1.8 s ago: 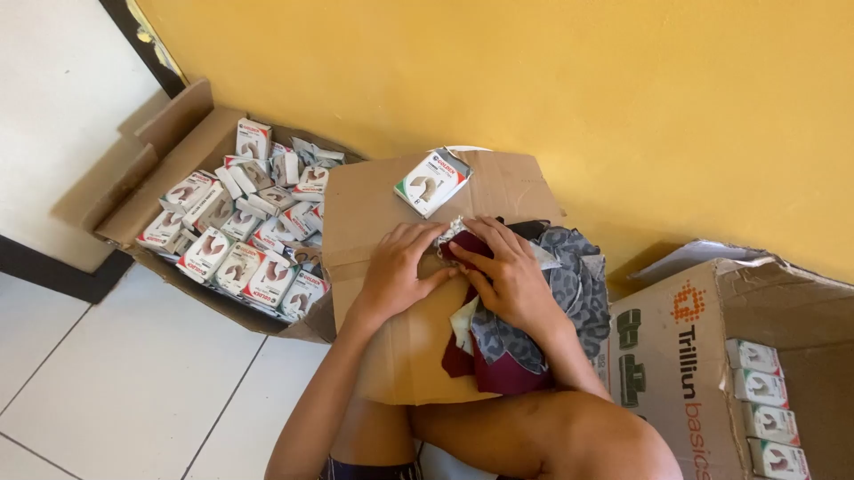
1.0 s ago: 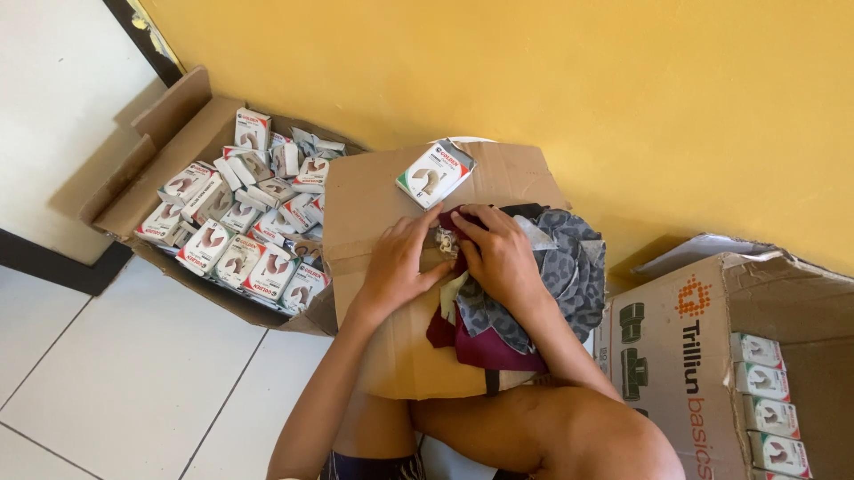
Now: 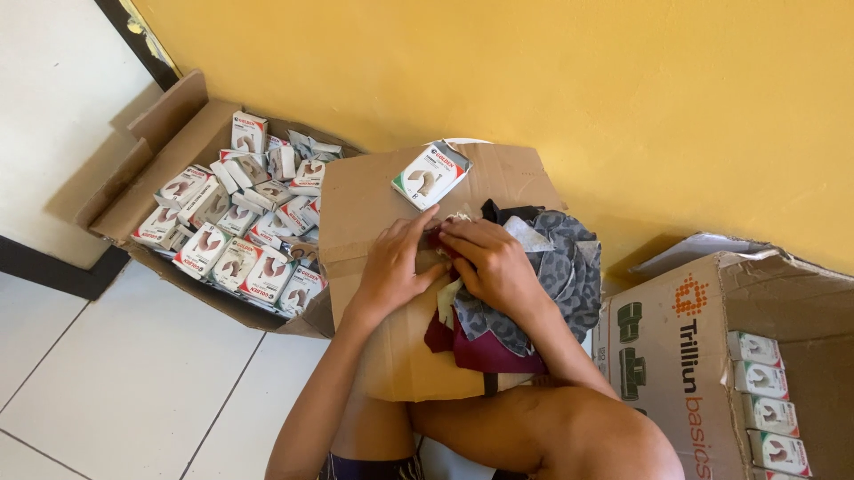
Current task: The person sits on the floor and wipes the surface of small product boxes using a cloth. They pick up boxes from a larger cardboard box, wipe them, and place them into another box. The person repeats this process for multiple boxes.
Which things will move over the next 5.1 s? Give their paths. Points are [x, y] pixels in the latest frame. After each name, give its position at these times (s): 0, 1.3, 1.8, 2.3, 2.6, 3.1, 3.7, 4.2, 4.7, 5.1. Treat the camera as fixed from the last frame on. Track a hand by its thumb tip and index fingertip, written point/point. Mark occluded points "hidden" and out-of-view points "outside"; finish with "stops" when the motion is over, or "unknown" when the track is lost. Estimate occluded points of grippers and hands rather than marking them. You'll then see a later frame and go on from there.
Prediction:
maroon and grey patterned cloth: [526, 293] [526, 295] [527, 297] [535, 289] [534, 283] [536, 291] [544, 292] [545, 295] [540, 305] [531, 301]
clear bag of white cable clips: [448, 235] [452, 232] [455, 235] [464, 240] [457, 234] [469, 237] [478, 232] [477, 235] [475, 228] [459, 244]
left hand: [442, 269]/[436, 206] [447, 272]/[446, 226] [448, 271]/[448, 227] [453, 269]/[449, 226] [461, 266]/[449, 226] [456, 254]/[469, 225] [465, 242]/[471, 219] [463, 242]/[472, 218] [462, 250]/[471, 218] [465, 261]/[468, 211]
right hand: [452, 252]/[439, 238] [450, 256]/[454, 262] [462, 244]/[476, 259] [532, 190]/[540, 230] [491, 196]/[501, 225] [497, 225]/[479, 218] [505, 241]/[486, 238] [506, 242]/[490, 232] [489, 254]/[464, 246] [485, 233]/[469, 221]

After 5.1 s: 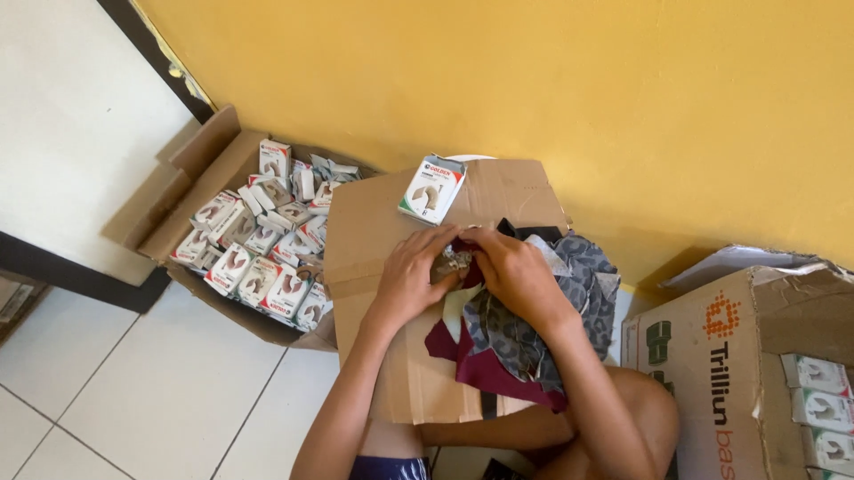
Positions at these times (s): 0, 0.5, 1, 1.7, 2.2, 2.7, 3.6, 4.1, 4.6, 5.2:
clear bag of white cable clips: [451, 261] [451, 257] [454, 252] [462, 244] [466, 238] [473, 239] [457, 245] stops
left hand: [459, 278]/[461, 228] [459, 280]/[458, 225] [461, 278]/[461, 226] [461, 280]/[461, 227] [466, 274]/[471, 241] [449, 250]/[449, 254] [464, 266]/[467, 238] [461, 269]/[461, 233] stops
right hand: [475, 250]/[459, 239] [469, 261]/[461, 253] [473, 265]/[469, 258] [472, 271]/[472, 267] [474, 262]/[470, 257] [474, 279]/[492, 249] [482, 265]/[468, 261] [473, 267]/[468, 262] [469, 264]/[469, 244] [471, 258]/[473, 257]

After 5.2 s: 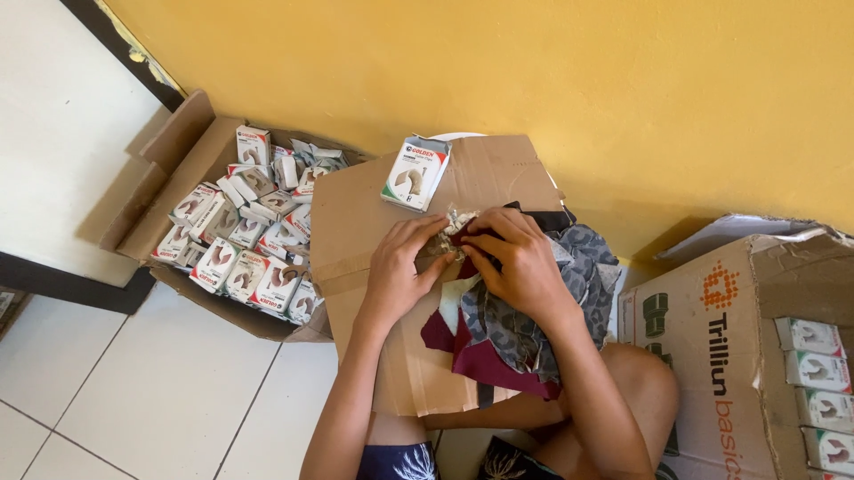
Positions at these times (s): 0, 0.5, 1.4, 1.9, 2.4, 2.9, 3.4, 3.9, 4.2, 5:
maroon and grey patterned cloth: [522, 312] [522, 312] [518, 264] [526, 257] [519, 258] [514, 279] [517, 266] [519, 253] [524, 243] [524, 243]
clear bag of white cable clips: [450, 236] [449, 233] [432, 229] hidden hidden hidden hidden [414, 229] [387, 230] [503, 104]
small white product box: [415, 173] [415, 173] [415, 173] [415, 173] [415, 173] [415, 173] [415, 173] [415, 173] [415, 173] [442, 142]
flat brown cardboard sheet: [428, 279] [428, 279] [428, 279] [428, 279] [435, 269] [438, 278] [443, 261] stops
left hand: [456, 256]/[449, 222] [453, 253]/[449, 222] [435, 269]/[431, 247] [438, 260]/[442, 220] [436, 256]/[446, 220] [436, 253]/[455, 229] [446, 230]/[467, 212] [400, 240]/[403, 212] [374, 223]/[382, 199] [472, 159]/[423, 137]
right hand: [465, 245]/[466, 244] [468, 245]/[470, 245] [457, 209]/[467, 173] [470, 270]/[475, 222] [513, 239]/[567, 196] [510, 267]/[580, 231] [518, 251]/[588, 218] [511, 217]/[532, 169] [399, 230]/[400, 182] [483, 92]/[506, 92]

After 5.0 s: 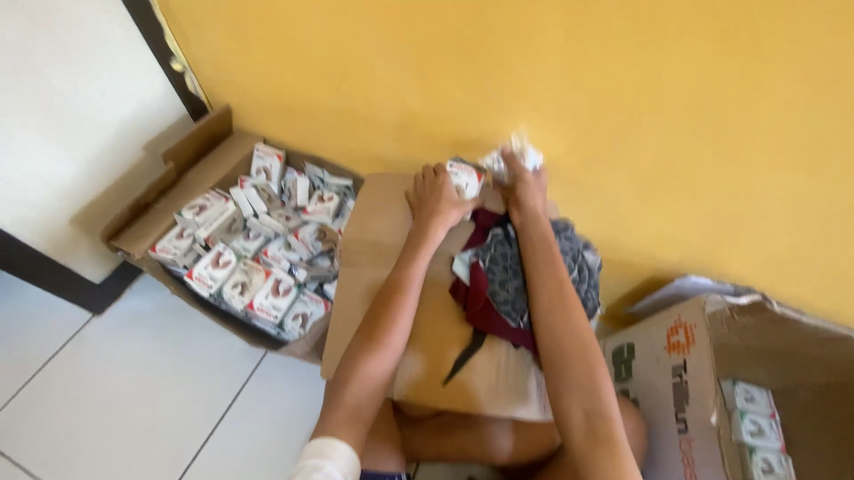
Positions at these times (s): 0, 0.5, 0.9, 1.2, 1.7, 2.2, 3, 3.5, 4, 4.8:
clear bag of white cable clips: [515, 157] [491, 131] [513, 125] [503, 121] [501, 116] [494, 119] [494, 120] [495, 123] [508, 124] [502, 117]
small white product box: [460, 180] [441, 117] [461, 102] [464, 116] [454, 115] [455, 121] [458, 125] [458, 125] [470, 132] [466, 124]
left hand: [484, 198]/[443, 174] [457, 135]/[414, 109] [475, 131]/[433, 103] [478, 152]/[451, 106] [458, 151]/[443, 106] [460, 158]/[450, 111] [463, 162]/[452, 116] [468, 163]/[456, 115] [476, 169]/[469, 120] [475, 161]/[463, 113]
right hand: [501, 144]/[517, 148] [471, 125]/[484, 122] [495, 110]/[506, 108] [493, 136]/[510, 114] [495, 122]/[502, 107] [486, 123]/[499, 115] [489, 127]/[501, 115] [479, 125]/[500, 119] [492, 117]/[510, 129] [500, 115]/[526, 113]

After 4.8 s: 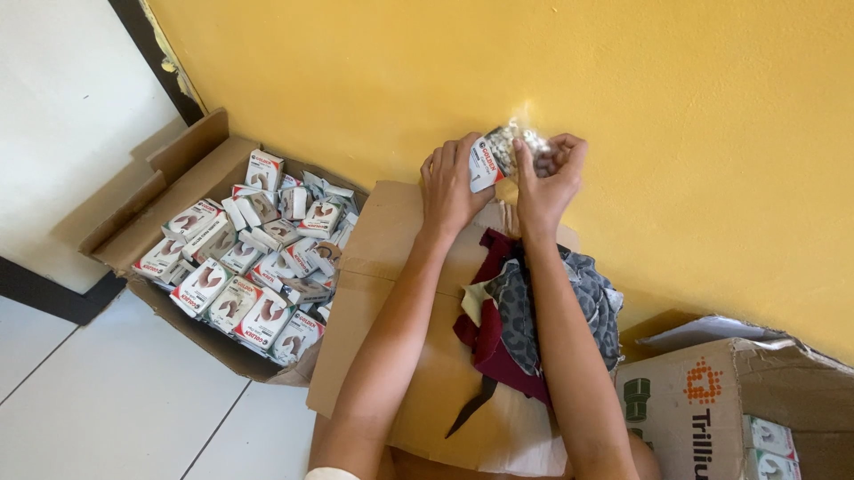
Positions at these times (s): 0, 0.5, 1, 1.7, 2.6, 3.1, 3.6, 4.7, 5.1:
clear bag of white cable clips: [522, 144] [512, 143] [513, 151] [508, 162] hidden hidden hidden hidden hidden
right hand: [519, 142]/[549, 141] [527, 142]/[531, 123] [523, 149]/[521, 133] [499, 153]/[505, 146] [484, 157]/[481, 179] [511, 145]/[505, 138] [500, 150]/[492, 145] [491, 157]/[493, 144] [503, 159]/[501, 146]

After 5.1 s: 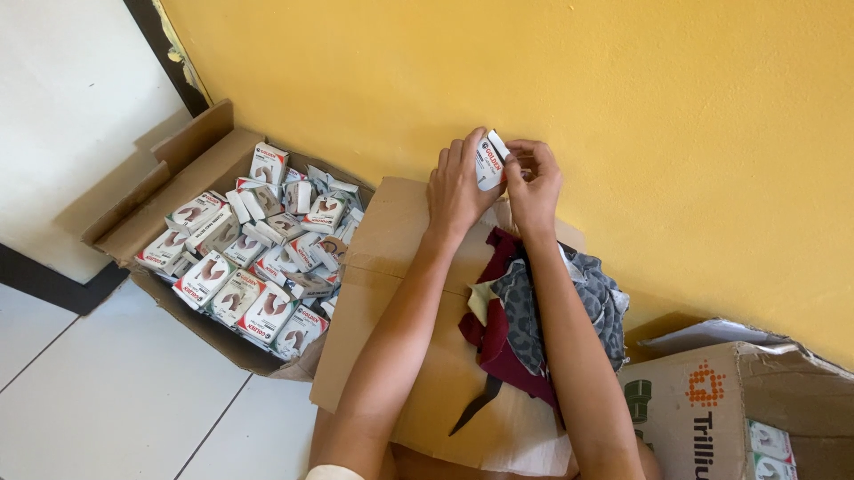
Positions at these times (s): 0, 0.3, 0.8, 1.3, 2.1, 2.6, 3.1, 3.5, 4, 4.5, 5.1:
small white product box: [487, 163] [486, 163] [487, 165] [503, 177] [460, 230] [459, 237] [461, 238] [456, 238] stops
left hand: [504, 181]/[482, 130] [504, 180]/[483, 128] [501, 180]/[489, 127] [521, 186]/[501, 136] [447, 201]/[448, 196] [449, 203]/[450, 200] [443, 203]/[448, 201] [444, 201]/[446, 194] [450, 204]/[447, 194] [454, 206]/[445, 190] [452, 207]/[452, 196]
right hand: [511, 158]/[510, 144] [509, 161]/[504, 149] [493, 158]/[495, 143] [519, 153]/[522, 136] [465, 195]/[462, 187] [474, 202]/[472, 200] [466, 220]/[469, 196] [472, 211]/[473, 198] [481, 203]/[477, 199] [481, 204]/[476, 202] [479, 210]/[472, 206]

